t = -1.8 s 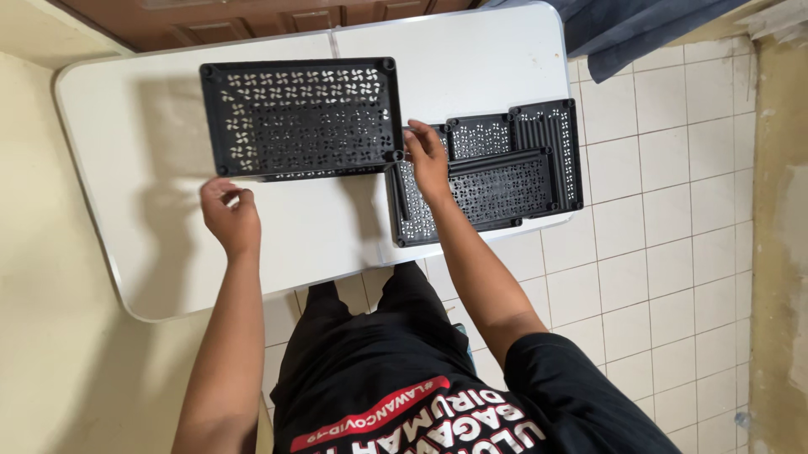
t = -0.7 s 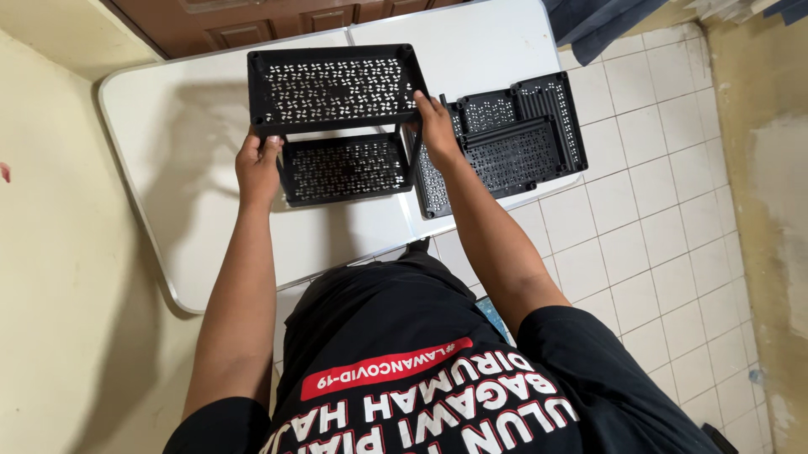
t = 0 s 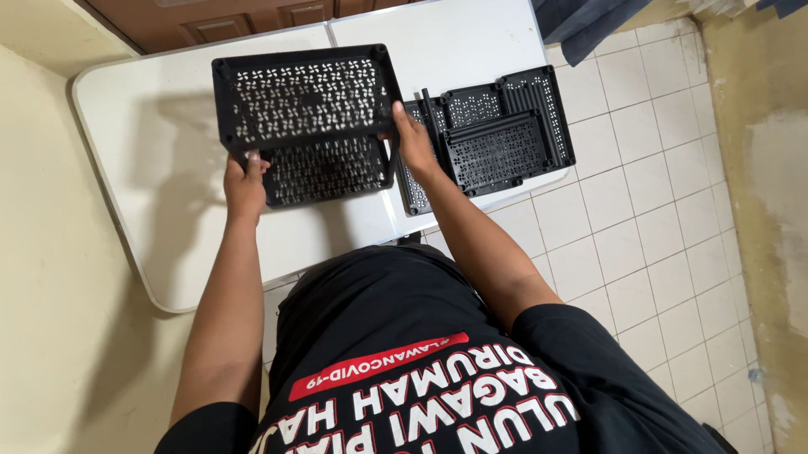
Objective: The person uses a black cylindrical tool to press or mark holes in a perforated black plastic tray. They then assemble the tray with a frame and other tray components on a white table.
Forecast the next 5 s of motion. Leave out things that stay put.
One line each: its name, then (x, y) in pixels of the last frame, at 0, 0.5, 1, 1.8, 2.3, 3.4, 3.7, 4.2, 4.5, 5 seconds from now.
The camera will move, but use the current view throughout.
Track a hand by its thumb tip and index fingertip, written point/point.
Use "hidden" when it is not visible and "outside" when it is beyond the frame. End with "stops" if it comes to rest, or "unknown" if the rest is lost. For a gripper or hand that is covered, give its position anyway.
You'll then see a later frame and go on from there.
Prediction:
black two-tier plastic rack: (313, 121) (330, 109) (376, 94) (396, 142) (344, 140) (291, 126) (286, 133) stops
left hand: (254, 151)/(256, 147) (243, 104)/(250, 101) (288, 95)/(297, 88) (324, 170)/(316, 172) (280, 211)/(282, 209) (234, 169)/(195, 131) (276, 169)/(247, 139) (273, 166)/(248, 135) (284, 164)/(249, 136) (308, 173)/(250, 137)
right hand: (398, 106)/(384, 127) (436, 57)/(417, 75) (490, 44)/(469, 61) (492, 123)/(489, 135) (448, 148)/(439, 143) (382, 133)/(388, 96) (350, 140)/(357, 98) (361, 138)/(358, 99) stops

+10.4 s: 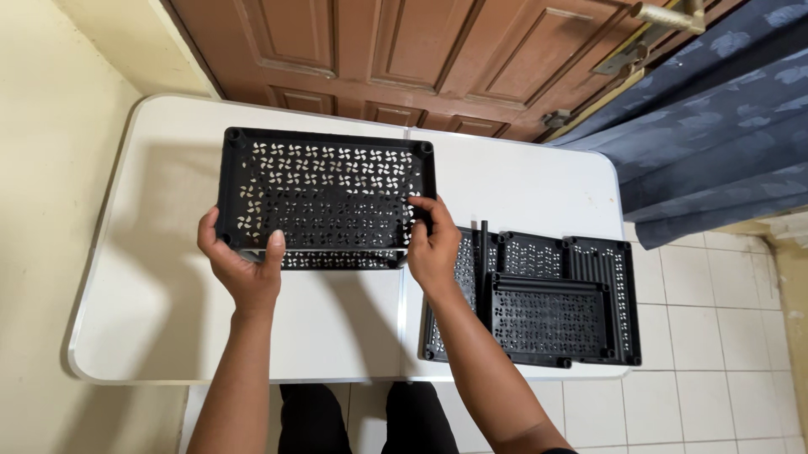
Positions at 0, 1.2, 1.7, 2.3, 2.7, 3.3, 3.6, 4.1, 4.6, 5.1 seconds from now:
black two-tier plastic rack: (326, 199) (331, 224) (332, 229) (332, 208) (330, 191) (313, 192) (310, 187) (284, 170) (284, 194) (300, 178)
left hand: (278, 234)/(213, 211) (263, 265)/(254, 245) (259, 265)/(263, 251) (258, 235)/(267, 240) (258, 220)/(266, 228) (211, 193)/(214, 231) (198, 195)/(199, 233) (120, 190)/(140, 246) (91, 173)/(123, 202) (140, 175)/(69, 116)
right hand: (423, 221)/(412, 200) (424, 242)/(444, 209) (426, 251)/(446, 212) (422, 217)/(443, 184) (424, 202)/(411, 207) (446, 184)/(420, 198) (442, 214)/(424, 220) (412, 253)/(412, 247) (403, 261)/(396, 259) (393, 255)/(394, 289)

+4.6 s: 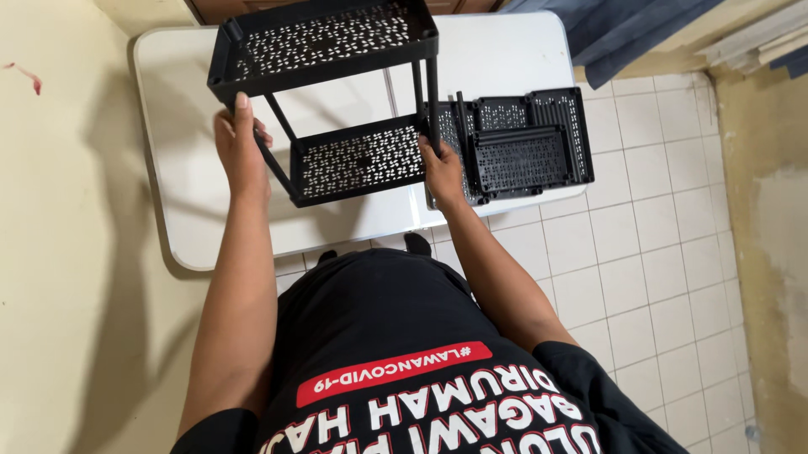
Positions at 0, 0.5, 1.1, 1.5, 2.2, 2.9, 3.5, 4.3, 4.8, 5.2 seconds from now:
black two-tier plastic rack: (338, 101) (343, 90) (366, 99) (378, 96) (367, 104) (354, 107) (351, 111) (356, 133) (353, 122) (354, 124)
left hand: (239, 97)/(247, 119) (261, 96)/(201, 65) (323, 90)/(316, 90) (335, 100)/(335, 94) (323, 97)/(325, 98) (319, 109)/(284, 88) (305, 146)/(281, 120) (310, 148)/(289, 127) (313, 181)/(283, 151) (309, 183)/(281, 151)
right hand: (421, 142)/(415, 143) (417, 135)/(420, 160) (406, 135)/(417, 134) (417, 132)/(426, 128) (420, 135)/(431, 119) (413, 114)/(423, 112) (406, 114)/(418, 110) (404, 146)/(413, 140) (400, 134)/(417, 126) (402, 136)/(420, 128)

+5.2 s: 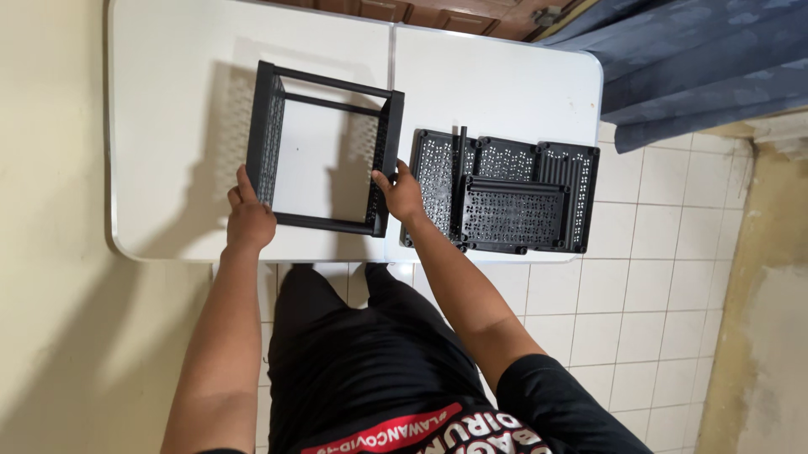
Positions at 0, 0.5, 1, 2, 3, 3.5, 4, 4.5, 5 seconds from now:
black two-tier plastic rack: (323, 149) (324, 138) (328, 137) (323, 133) (315, 126) (317, 121) (328, 125) (310, 122) (289, 110)
left hand: (263, 205)/(235, 167) (296, 201)/(237, 150) (303, 198)/(243, 146) (300, 193)/(239, 139) (294, 193)/(232, 140) (288, 193)/(235, 153) (265, 199)/(238, 171) (265, 220)/(244, 191) (305, 217)/(289, 188)
right hand: (373, 173)/(398, 161) (374, 152)/(394, 144) (382, 146)/(399, 143) (383, 139)/(401, 137) (373, 140)/(390, 137) (364, 192)/(385, 183) (370, 205)/(390, 200) (358, 212)/(377, 186) (424, 209)/(434, 185)

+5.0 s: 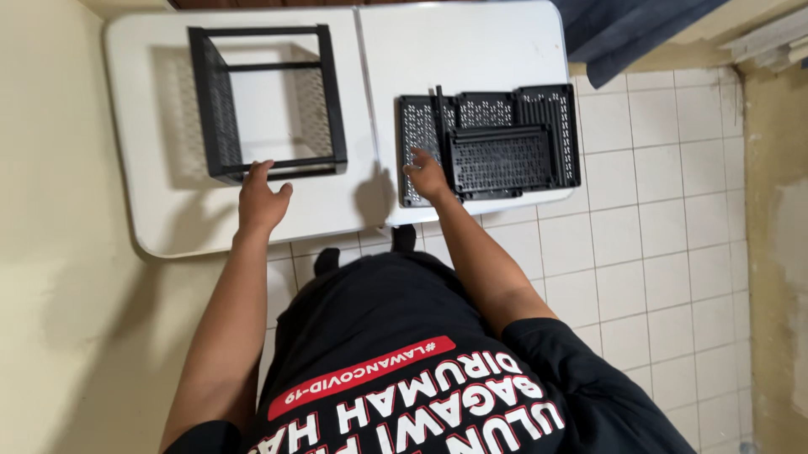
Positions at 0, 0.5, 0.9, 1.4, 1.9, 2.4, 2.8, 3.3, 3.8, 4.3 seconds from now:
black two-tier plastic rack: (268, 103) (251, 106) stops
black perforated plastic tray: (427, 148) (427, 148) (427, 148) (427, 148) (427, 148) (414, 139) (412, 134) (411, 130) (416, 130) (419, 130)
black perforated plastic tray: (501, 160) (501, 160) (501, 160) (485, 150) (488, 146) (489, 145) (491, 142) (491, 146) (493, 143) (498, 144)
left hand: (288, 185)/(270, 161) (333, 182)/(323, 160) (351, 166)/(347, 146) (377, 155)/(378, 139) (393, 170)/(392, 156) (402, 167)/(388, 151) (392, 159)/(382, 149) (385, 154)/(376, 141) (395, 163)/(382, 151) (390, 171)/(383, 160)
right hand: (404, 166)/(411, 144) (421, 169)/(441, 145) (410, 171)/(433, 140) (440, 163)/(445, 142) (446, 156)/(446, 147) (445, 158)/(445, 147) (445, 155)/(446, 141) (444, 154)/(446, 142) (443, 154)/(447, 141) (449, 156)/(456, 145)

